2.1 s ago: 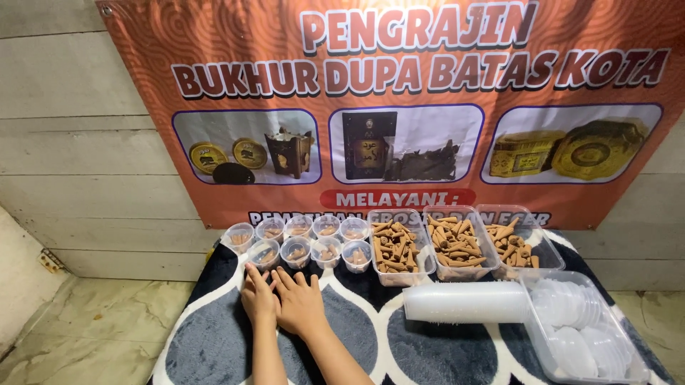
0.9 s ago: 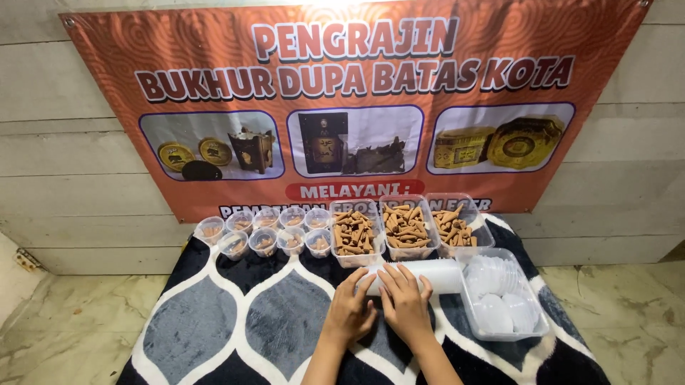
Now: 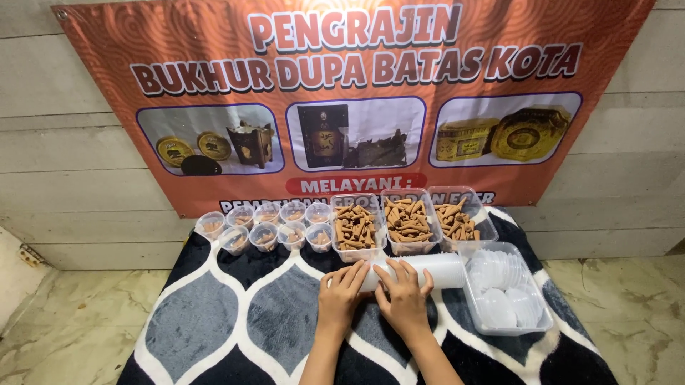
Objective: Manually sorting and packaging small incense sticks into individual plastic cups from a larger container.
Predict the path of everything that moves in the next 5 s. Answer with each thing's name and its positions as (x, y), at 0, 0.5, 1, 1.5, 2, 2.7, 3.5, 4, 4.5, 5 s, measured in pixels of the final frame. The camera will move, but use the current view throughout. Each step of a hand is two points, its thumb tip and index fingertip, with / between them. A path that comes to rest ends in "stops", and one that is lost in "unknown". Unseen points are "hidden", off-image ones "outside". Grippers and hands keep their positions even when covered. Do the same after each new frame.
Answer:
small clear plastic cup: hidden (364, 277) (363, 279) (340, 281) stops
left hand: (370, 289)/(367, 264) (362, 292)/(366, 263) (363, 295)/(367, 264) (351, 295)/(325, 258) (346, 291)/(330, 265) (347, 292)/(333, 264) (343, 293)/(332, 262) (339, 294)/(331, 261) (345, 290)/(333, 263) (342, 289)/(332, 261)
right hand: (379, 287)/(374, 270) (377, 296)/(373, 271) (376, 297)/(374, 267) (380, 293)/(382, 265) (363, 280)/(371, 258) (358, 244)/(348, 238) (345, 288)/(335, 278) (341, 288)/(333, 276) (349, 245)/(341, 232) (346, 251)/(334, 246)

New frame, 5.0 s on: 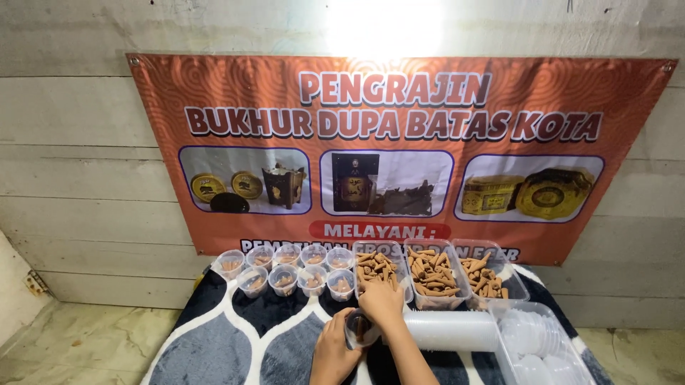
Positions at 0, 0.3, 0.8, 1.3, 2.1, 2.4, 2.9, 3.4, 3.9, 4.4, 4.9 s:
right hand: (370, 301)/(356, 293) (375, 291)/(365, 286) (369, 293)/(362, 287) (373, 296)/(363, 284) (363, 335)/(362, 331) (362, 336)/(363, 333) (361, 335)/(361, 335) (379, 292)/(377, 290) (382, 297)/(388, 320) (381, 298)/(384, 316) (380, 297)/(380, 316)

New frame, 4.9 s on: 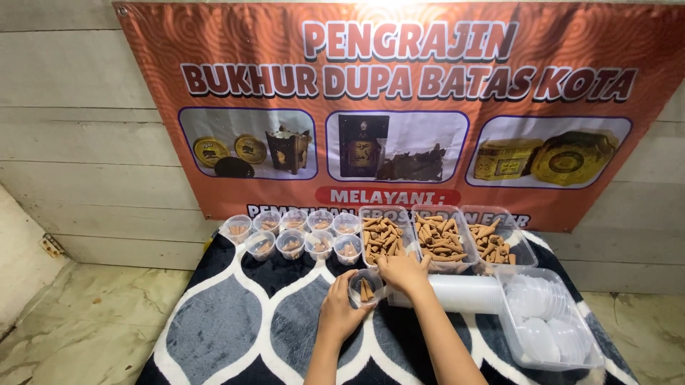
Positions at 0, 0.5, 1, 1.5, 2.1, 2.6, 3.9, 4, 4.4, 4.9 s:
right hand: (384, 261)/(383, 279) (379, 255)/(389, 274) (381, 255)/(386, 276) (385, 251)/(392, 282) (385, 253)/(388, 270) (372, 300)/(371, 299) (359, 265)/(369, 242) (354, 266)/(364, 255) (355, 262)/(365, 260) (357, 263)/(370, 268)

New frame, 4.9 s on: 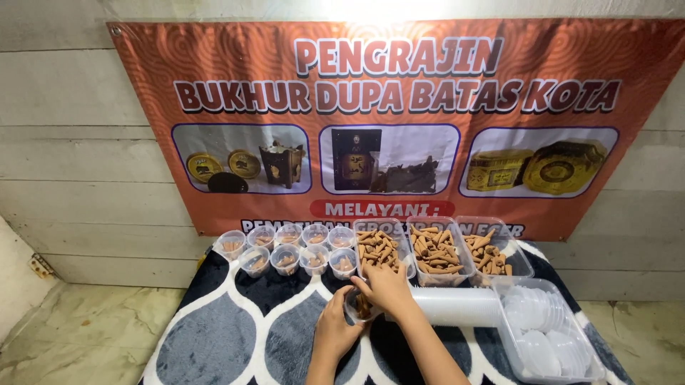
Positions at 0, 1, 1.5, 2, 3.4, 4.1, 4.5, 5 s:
brown incense cone: hidden (371, 289) (360, 295) (358, 295) (361, 303) (361, 303) (364, 300) hidden
brown incense cone: hidden hidden hidden hidden hidden hidden (383, 280) (365, 296)
right hand: (353, 278)/(366, 283) (374, 312)/(367, 291) (360, 319)/(356, 299) (359, 320)/(357, 303) (391, 266)/(388, 268) (388, 269)/(382, 273) (400, 313)/(378, 282) (382, 329)/(365, 305)

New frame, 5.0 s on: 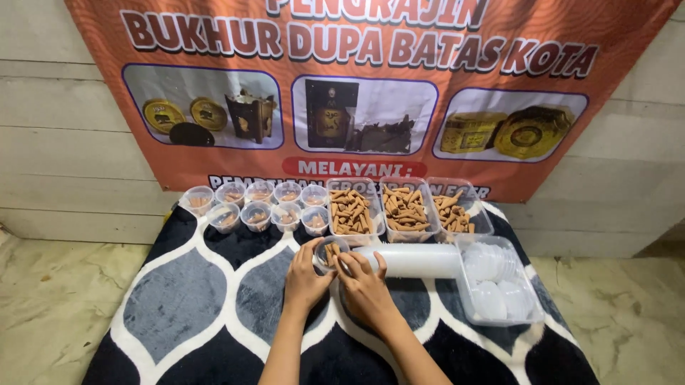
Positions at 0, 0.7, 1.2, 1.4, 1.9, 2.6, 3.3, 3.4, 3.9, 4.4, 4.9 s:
small clear plastic cup: (331, 256) (334, 256) (332, 256) (331, 256) (329, 255) (333, 256) (333, 257) (335, 257) (343, 258) (351, 264) (372, 266)
round clear plastic lid: hidden hidden hidden hidden hidden (484, 260) (484, 249) (452, 251) (345, 254) (351, 260) (372, 264)
left hand: (334, 267)/(323, 240) (340, 273)/(325, 241) (337, 275)/(324, 242) (336, 274)/(322, 241) (336, 272)/(321, 239) (339, 274)/(324, 242) (340, 273)/(325, 241) (342, 275)/(327, 241) (340, 275)/(331, 242) (359, 280)/(347, 251) (360, 282)/(349, 244)
right hand: (351, 281)/(335, 259) (432, 245)/(431, 236) (451, 279)/(467, 268) (454, 284)/(462, 269) (468, 268)/(469, 258) (481, 257)/(482, 256) (484, 248)/(497, 230) (447, 246)/(447, 233) (351, 280)/(342, 275) (362, 267)/(375, 245) (378, 256)/(372, 247)

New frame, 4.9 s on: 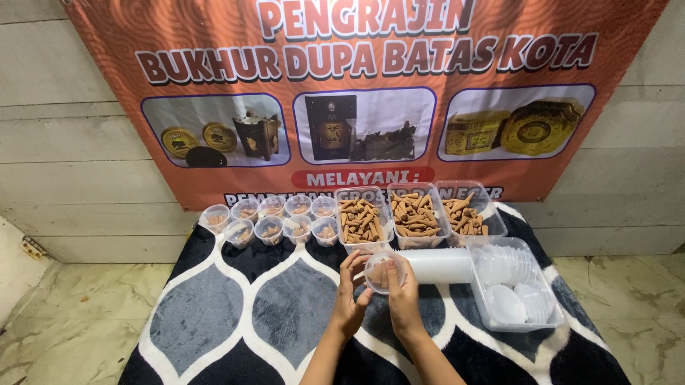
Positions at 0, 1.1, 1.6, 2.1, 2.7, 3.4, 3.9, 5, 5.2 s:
small clear plastic cup: (384, 273) (376, 276) (380, 272) (373, 281) stops
round clear plastic lid: (384, 271) (376, 272) (380, 269) (373, 277) stops
left hand: (372, 289)/(361, 252) (367, 270)/(370, 270) (379, 279)/(369, 263) (368, 272)/(366, 262) (370, 271)/(370, 265) (360, 270)/(361, 262) (367, 271)/(367, 266) (362, 270)/(364, 257) (364, 269)/(365, 257)
right hand: (389, 262)/(384, 254) (382, 265)/(382, 260) (392, 262)/(392, 254) (371, 270)/(371, 262) (374, 270)/(374, 266) (372, 271)/(380, 263) (371, 270)/(370, 264) (368, 271)/(371, 256) (368, 271)/(364, 256)

